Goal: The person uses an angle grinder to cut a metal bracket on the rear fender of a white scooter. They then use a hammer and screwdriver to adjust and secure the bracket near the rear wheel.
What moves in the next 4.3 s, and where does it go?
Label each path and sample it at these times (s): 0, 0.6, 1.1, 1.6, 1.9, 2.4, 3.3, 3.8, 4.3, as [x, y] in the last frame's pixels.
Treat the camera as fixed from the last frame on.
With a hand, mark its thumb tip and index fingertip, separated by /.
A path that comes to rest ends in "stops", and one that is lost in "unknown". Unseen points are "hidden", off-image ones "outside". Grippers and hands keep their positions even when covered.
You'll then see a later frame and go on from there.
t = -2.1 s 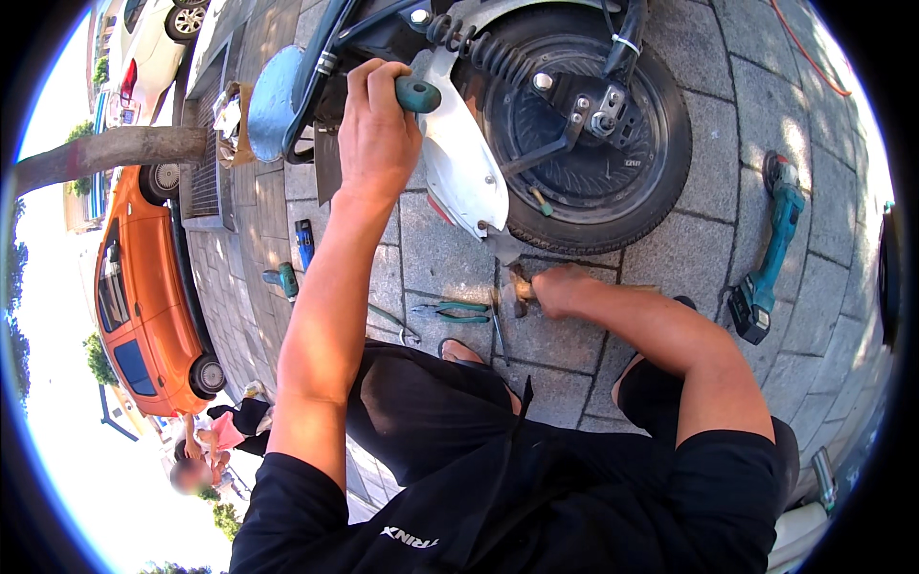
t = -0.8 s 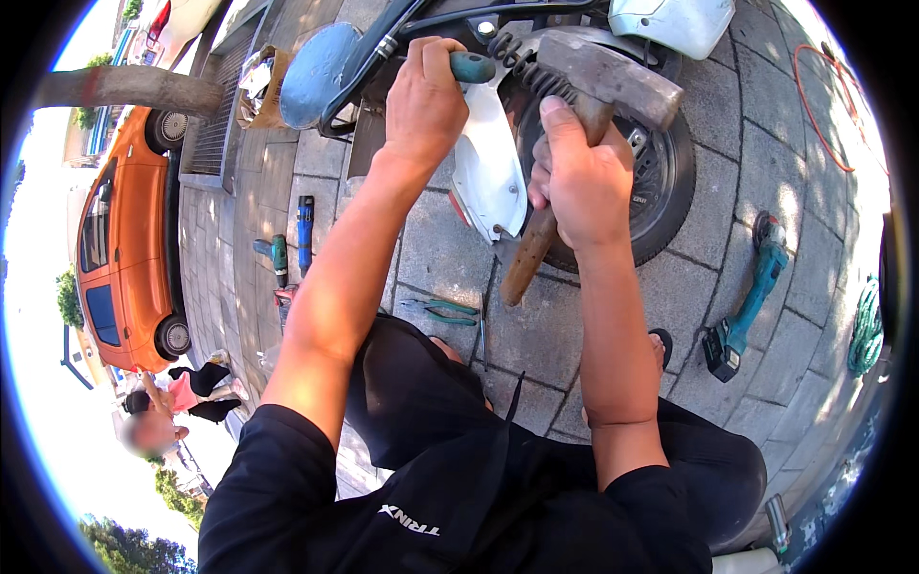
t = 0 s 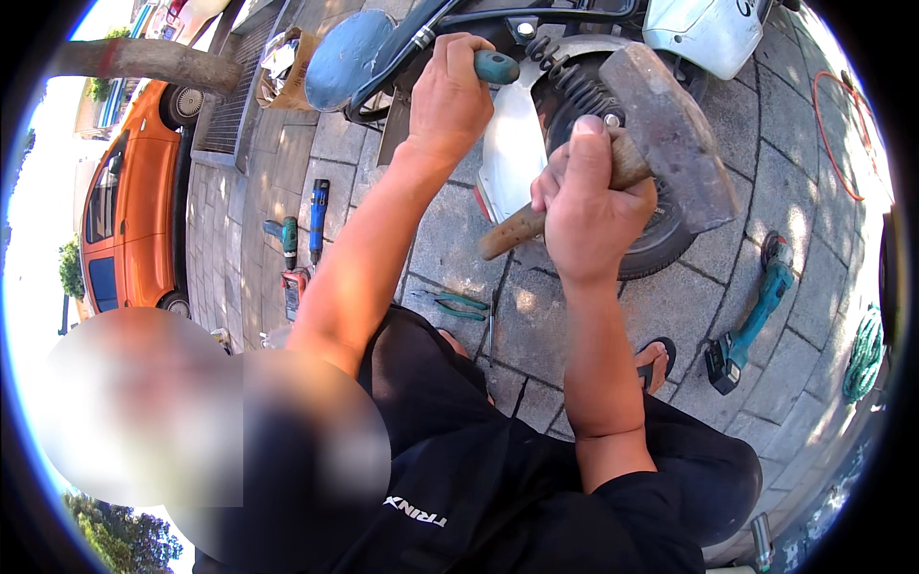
wooden-handled hammer: [639, 155] [523, 132] [577, 160] [569, 178] [542, 178] [529, 183] [465, 175] [460, 181] [444, 213]
green-handled screwdriver: [490, 66] [471, 67] [469, 113] [457, 115] [446, 115] [444, 116] [428, 104] [425, 103] [413, 104]
left hand: [473, 72]/[479, 47] [468, 76]/[471, 52] [467, 104]/[470, 83] [459, 109]/[464, 91] [454, 105]/[458, 91] [453, 105]/[457, 94] [446, 98]/[445, 86] [447, 85]/[433, 80] [446, 84]/[425, 78]
right hand: [554, 122]/[546, 147] [511, 143]/[512, 144] [537, 162]/[523, 158] [533, 174]/[522, 170] [510, 183]/[505, 160] [498, 186]/[492, 191] [440, 207]/[469, 190] [434, 206]/[463, 198] [435, 208]/[461, 196]

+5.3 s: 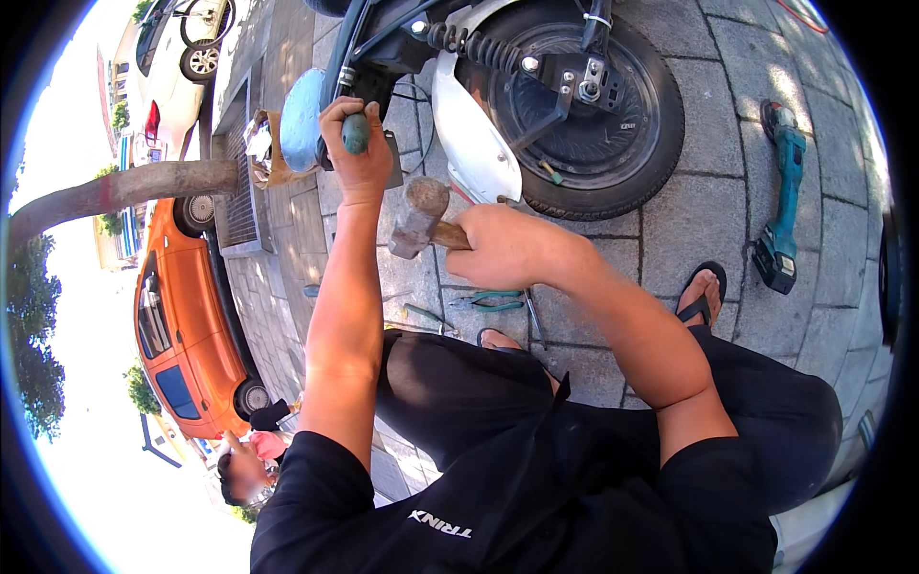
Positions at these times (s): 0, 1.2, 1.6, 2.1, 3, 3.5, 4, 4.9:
wooden-handled hammer: [442, 232] [558, 291] stops
green-handled screwdriver: [355, 132] [414, 94] [409, 99] [412, 95] [412, 94] [404, 92] stops
left hand: [380, 106]/[362, 106] [389, 109]/[385, 102] [378, 86]/[396, 90] [381, 86]/[396, 87] [381, 84]/[395, 85] [346, 105]/[315, 107] [355, 105]/[320, 112] [353, 107]/[315, 98]
right hand: [466, 264]/[481, 261] [427, 103]/[436, 120] [427, 101]/[442, 122] [431, 101]/[442, 121] [428, 102]/[442, 119] [399, 100]/[427, 117] [405, 115]/[431, 119] [403, 107]/[420, 117]

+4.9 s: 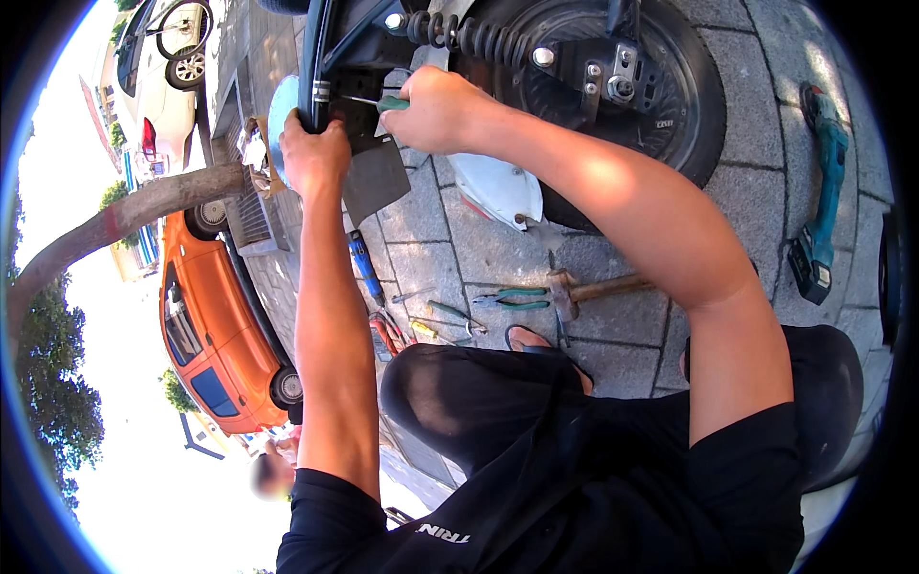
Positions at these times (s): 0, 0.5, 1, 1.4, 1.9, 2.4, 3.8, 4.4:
right hand: [389, 119]/[412, 122] [421, 139]/[420, 113] [385, 121]/[408, 119] [410, 135]/[411, 118] [398, 122]/[403, 101] [396, 115]/[410, 108] [407, 120]/[409, 103] [400, 109]/[400, 90]

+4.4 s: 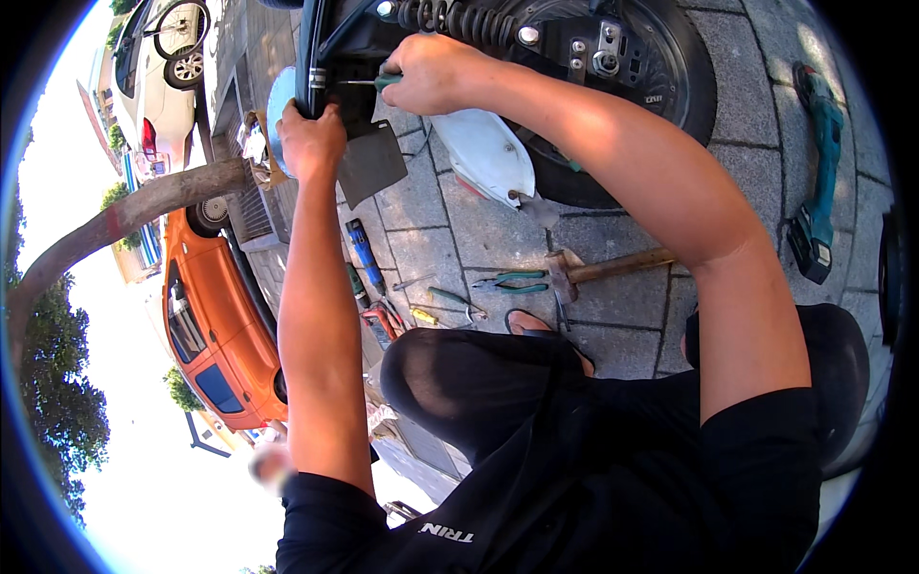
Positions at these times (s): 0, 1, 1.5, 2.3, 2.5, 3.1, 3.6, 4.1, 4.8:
right hand: [394, 92]/[395, 75] [385, 96]/[387, 91] [416, 106]/[398, 75] [390, 108]/[412, 116] [412, 118]/[414, 102] [397, 99]/[405, 93] [384, 95]/[394, 96] [417, 110]/[415, 91] [412, 111]/[408, 93]

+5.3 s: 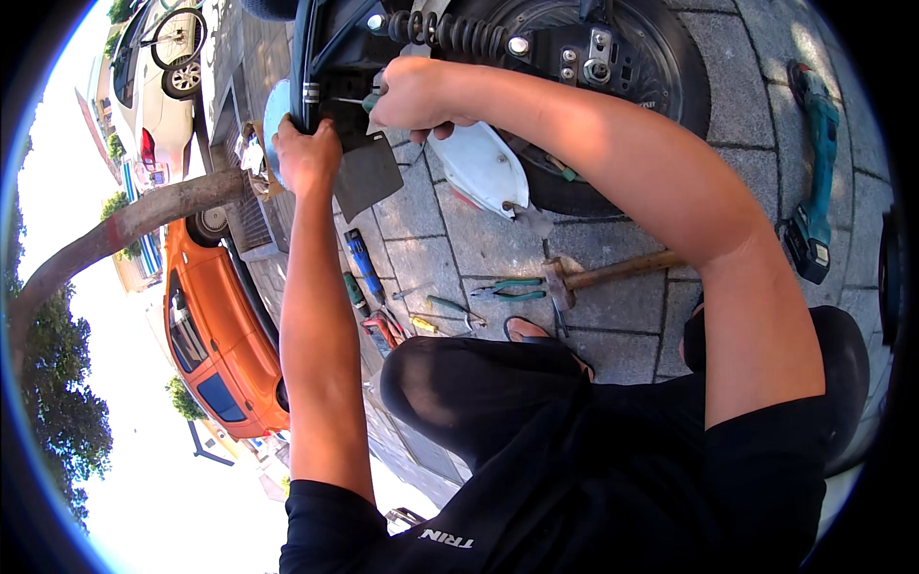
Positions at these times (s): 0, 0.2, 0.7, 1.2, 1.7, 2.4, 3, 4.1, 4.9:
left hand: [325, 119]/[287, 118] [327, 120]/[289, 120] [322, 118]/[290, 122] [325, 119]/[288, 116] [334, 114]/[311, 109] [329, 119]/[311, 111] [330, 114]/[310, 110] [291, 105]/[307, 105] [290, 101]/[304, 106]
right hand: [382, 122]/[390, 119] [406, 130]/[394, 102] [368, 125]/[369, 115] [394, 115]/[390, 98] [388, 118]/[394, 113] [371, 123]/[388, 124] [373, 114]/[397, 122] [367, 114]/[392, 124] [377, 108]/[385, 108]

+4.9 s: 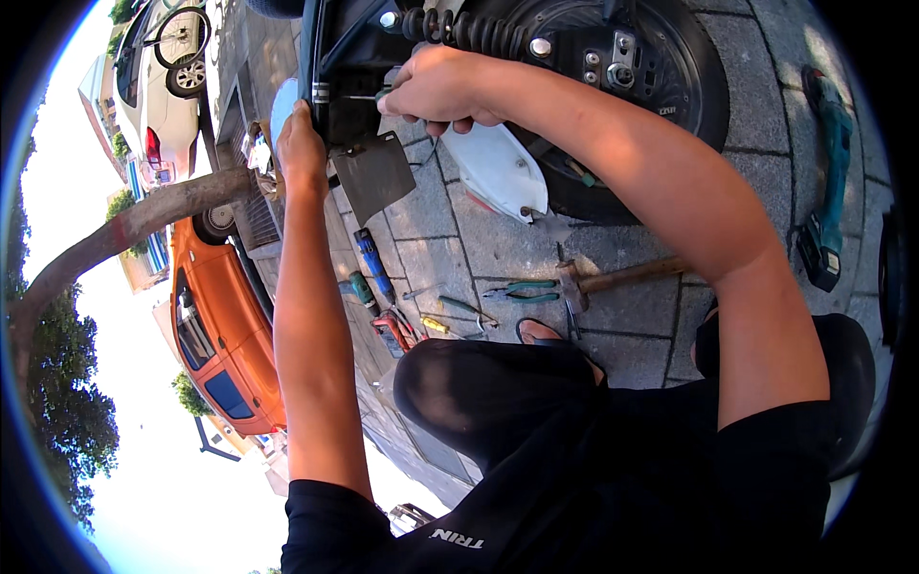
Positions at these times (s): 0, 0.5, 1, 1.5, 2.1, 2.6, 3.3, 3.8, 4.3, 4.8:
right hand: [391, 109]/[398, 108] [417, 113]/[412, 90] [387, 111]/[402, 124] [379, 114]/[393, 126] [413, 118]/[409, 104] [407, 123]/[404, 108] [388, 114]/[410, 127] [416, 112]/[413, 94] [403, 122]/[405, 109] [387, 122]/[392, 123]

